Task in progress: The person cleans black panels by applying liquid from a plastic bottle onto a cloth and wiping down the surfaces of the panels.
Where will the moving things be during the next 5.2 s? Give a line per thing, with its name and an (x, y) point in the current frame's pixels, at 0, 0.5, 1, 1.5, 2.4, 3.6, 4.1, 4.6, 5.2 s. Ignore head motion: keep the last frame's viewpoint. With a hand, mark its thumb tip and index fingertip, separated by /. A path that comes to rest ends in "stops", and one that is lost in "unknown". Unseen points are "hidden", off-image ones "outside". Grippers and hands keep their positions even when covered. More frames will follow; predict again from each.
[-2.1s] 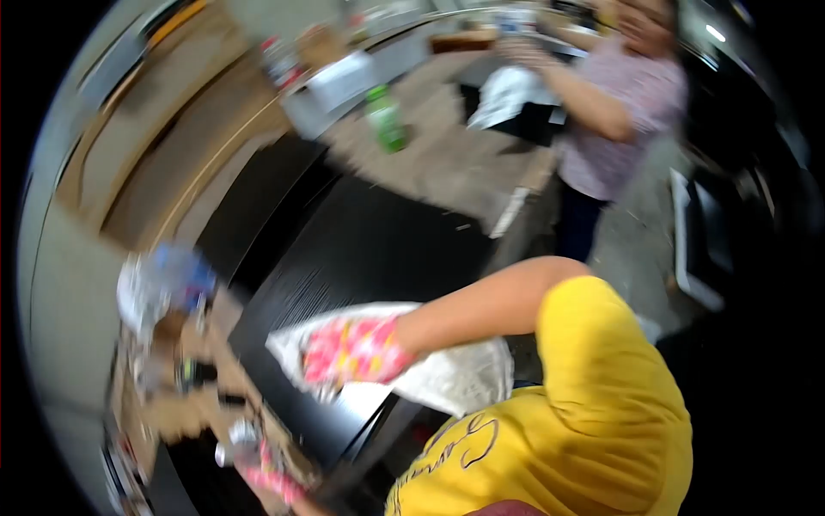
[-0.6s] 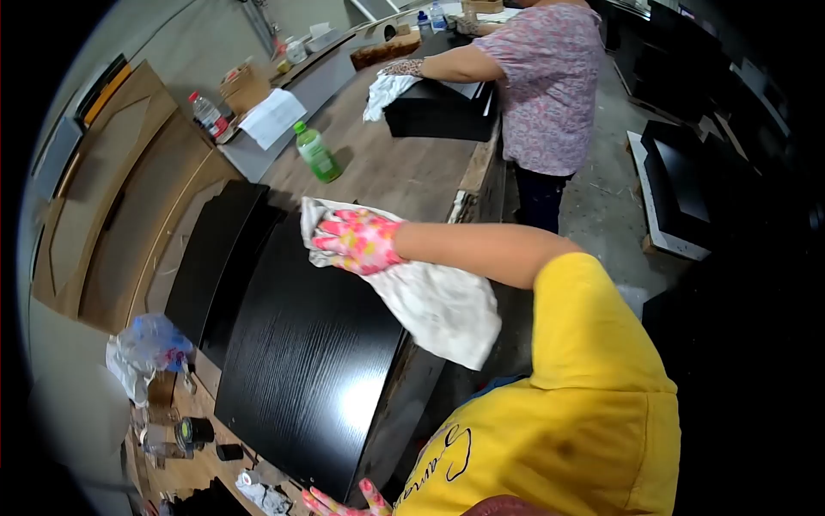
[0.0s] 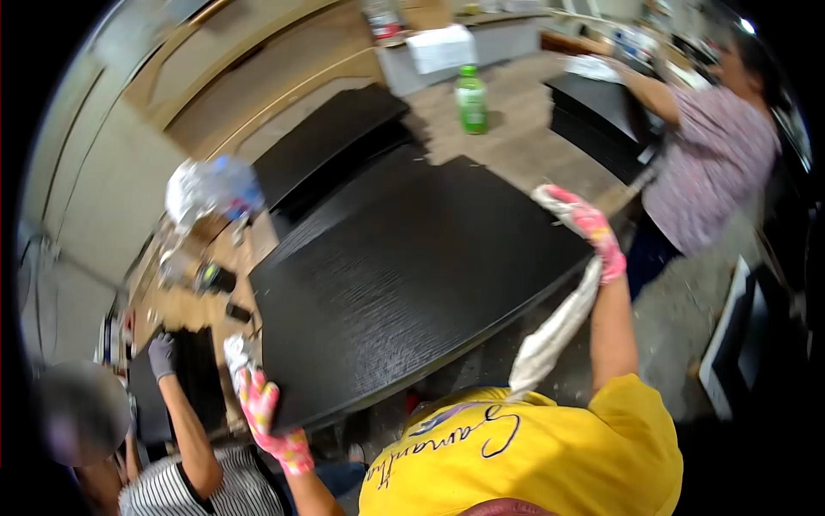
white wiping cloth: (557, 316) (528, 161) (454, 243) (332, 317) (304, 285) (415, 275) (467, 264) (406, 266) (391, 260)
black wood-grain panel: (412, 290) (303, 181) (365, 264) (345, 263) (319, 276) (348, 267) (382, 251) (347, 274) (310, 293)
left hand: (280, 410)/(269, 392) (150, 214)/(142, 205) (280, 312)/(249, 279) (317, 383)/(300, 378) (316, 384)/(301, 381) (315, 381)/(301, 380) (338, 357)/(333, 352) (321, 378)/(307, 377) (270, 453)/(269, 448)
right hand: (576, 209)/(547, 188) (452, 84)/(435, 47) (402, 201)/(394, 161) (316, 271)/(314, 259) (258, 275)/(251, 253) (380, 267)/(373, 240) (420, 261)/(410, 227) (378, 302)/(376, 270) (375, 266)/(378, 234)

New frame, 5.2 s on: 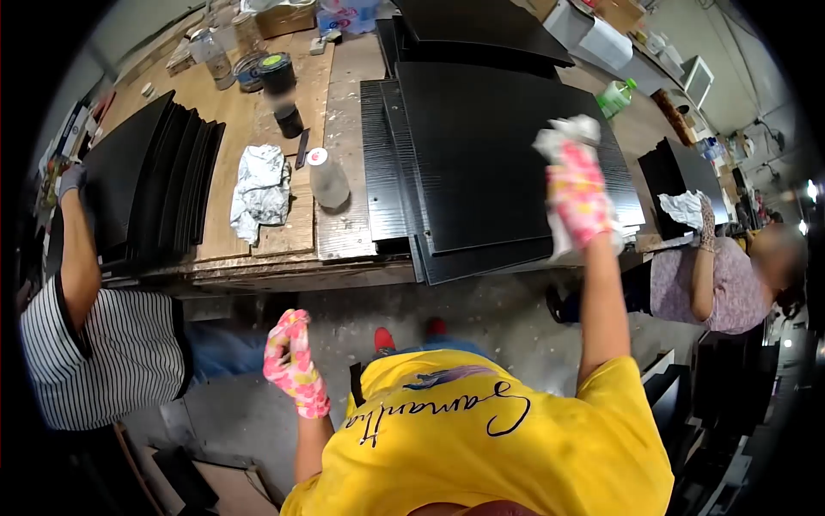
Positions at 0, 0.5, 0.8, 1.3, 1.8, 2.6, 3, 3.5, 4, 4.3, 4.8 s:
white wiping cloth: (571, 181) (476, 217) (459, 145) (504, 167) (476, 189) (540, 161) (588, 204) (569, 209) (570, 210) (573, 202) (571, 196)
black wood-grain panel: (509, 161) (509, 161) (526, 154) (523, 156) (526, 153) (523, 165) (531, 167) (523, 176) (529, 180) (516, 184) (513, 181)
left hand: (296, 328)/(294, 320) (450, 297)/(451, 278) (474, 261)/(472, 231) (472, 250)/(468, 233) (472, 247)/(471, 231) (477, 249)/(480, 234) (499, 223)/(481, 217) (505, 78)/(494, 76) (503, 78)/(494, 75) (504, 73)/(482, 75) (510, 82)/(493, 79)
right hand: (557, 175)/(569, 153) (420, 205)/(388, 167) (416, 77)/(408, 58) (459, 100)/(453, 79) (437, 118)/(421, 98) (541, 90)/(541, 83) (579, 164)/(576, 134) (580, 197)/(565, 158) (578, 194)/(564, 158) (576, 192)/(564, 155) (574, 182)/(567, 147)

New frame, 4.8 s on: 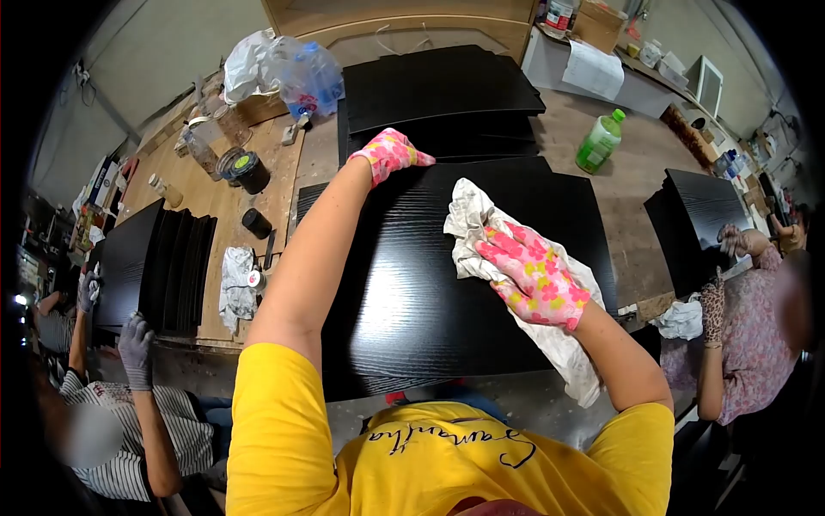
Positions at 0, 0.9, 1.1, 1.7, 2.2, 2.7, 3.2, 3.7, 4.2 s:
white wiping cloth: (522, 286) (526, 289) (571, 272) (535, 276) (526, 259) (526, 259) (526, 259) (526, 259) (534, 261)
left hand: (434, 165)/(420, 163) (428, 162)/(416, 163) (420, 166)/(410, 169) (428, 173)/(422, 168) (426, 171)/(421, 168) (426, 173)/(420, 168) (427, 173)/(421, 167) (428, 172)/(421, 167) (202, 243)/(192, 232)
right hand: (499, 284)/(479, 246) (499, 283)/(486, 243) (546, 217)/(544, 185) (514, 192)/(496, 172) (571, 159)/(572, 156) (573, 158)/(570, 157) (573, 158)/(570, 158) (576, 158)/(571, 157) (493, 245)/(475, 199)

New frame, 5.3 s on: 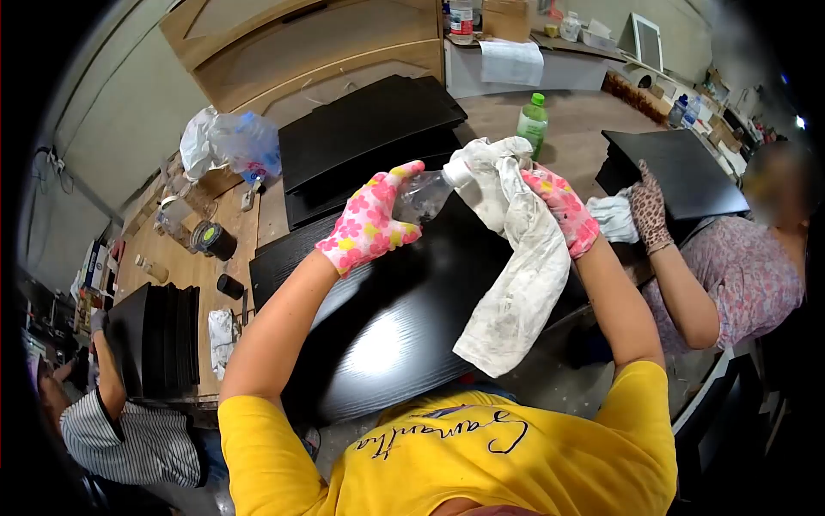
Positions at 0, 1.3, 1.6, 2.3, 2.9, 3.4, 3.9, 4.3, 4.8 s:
white wiping cloth: (518, 252) (550, 237) (526, 249) (530, 241) (491, 248) (438, 294) (478, 280) (486, 267) (438, 221)
clear plastic bottle with white cap: (425, 193) (423, 145) (385, 191) (389, 190) (335, 299) (321, 312) (322, 311) (325, 309) (295, 306)
left hand: (410, 231)/(415, 167) (428, 184)/(409, 140) (411, 220)/(378, 185) (415, 216)/(379, 178) (362, 336)/(330, 270) (343, 351)/(308, 285) (337, 352)/(308, 286) (337, 348)/(307, 284) (316, 345)/(270, 287)
right hand: (522, 169)/(507, 168) (542, 152)/(535, 140) (494, 174)/(479, 159) (493, 155)/(487, 151) (406, 190)/(406, 188) (340, 227)/(339, 216) (376, 201)/(373, 199) (386, 191)/(388, 195) (370, 237)/(365, 228)

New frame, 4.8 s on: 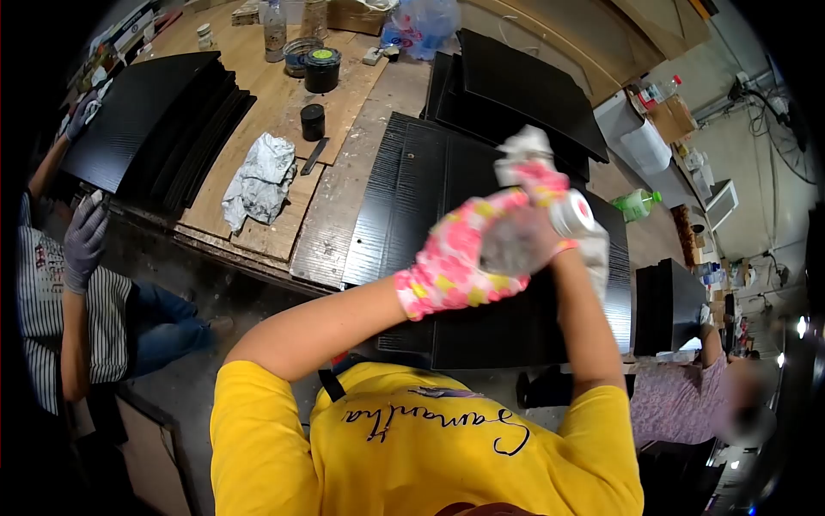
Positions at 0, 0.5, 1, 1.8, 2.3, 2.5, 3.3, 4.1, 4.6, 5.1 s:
white wiping cloth: (565, 226) (590, 263) (544, 261) (617, 341) (619, 341) (623, 288) (649, 229) (526, 298) (514, 310) (540, 257)
clear plastic bottle with white cap: (528, 236) (315, 206) (321, 216) stops
black wood-grain panel: (522, 264) (522, 264) (522, 264) (519, 262) (540, 244) (558, 166) (535, 93) stops
black wood-grain panel: hidden (426, 263) (426, 263) (426, 263) (426, 263) (426, 263) (426, 263) (533, 244) (536, 255) (498, 262)
left hand: (515, 283)/(510, 195) (340, 222)/(299, 192) (316, 252)/(274, 231) (441, 368)/(445, 381) (480, 337)/(480, 340) (525, 188)/(511, 207) (484, 262)/(509, 232) (452, 362)/(472, 333) (443, 359)/(462, 334) (421, 357)/(406, 278)
right hand: (525, 199)/(523, 187) (576, 256)/(570, 238) (490, 213)/(481, 199) (616, 298)/(626, 280) (647, 304)/(654, 292) (655, 238)/(659, 231) (651, 209)/(649, 196) (509, 282)/(519, 248) (469, 350)/(479, 312) (498, 262)/(508, 229)

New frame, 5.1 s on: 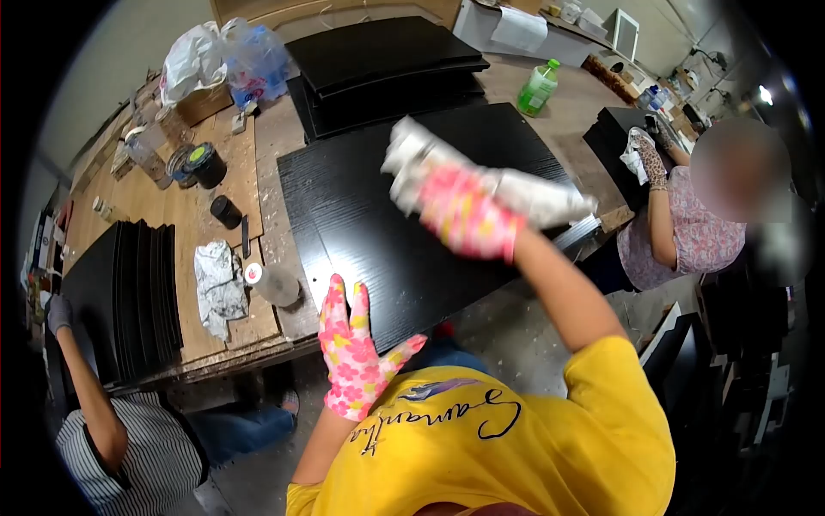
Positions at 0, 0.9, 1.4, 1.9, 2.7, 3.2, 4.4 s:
white wiping cloth: (470, 187) (400, 261) (401, 304) (452, 208) (548, 136) (488, 203) (495, 180)
clear plastic bottle with white cap: (273, 283) (273, 283) (273, 283) (273, 283) (273, 283) (270, 283) (439, 160)
black wood-grain panel: (425, 219) (415, 218) (428, 216) (439, 213) stops
left hand: (419, 340)/(357, 286) (413, 340)/(311, 307) (383, 342)/(340, 284) (416, 336)/(409, 314) (413, 339)/(399, 319) (299, 289)/(238, 289) (397, 177)/(427, 126)
right hand: (437, 217)/(426, 184) (373, 330)/(343, 300) (377, 376)/(357, 328) (390, 246)/(379, 214) (491, 114)/(501, 98) (488, 247)/(466, 227) (510, 145)/(492, 129)

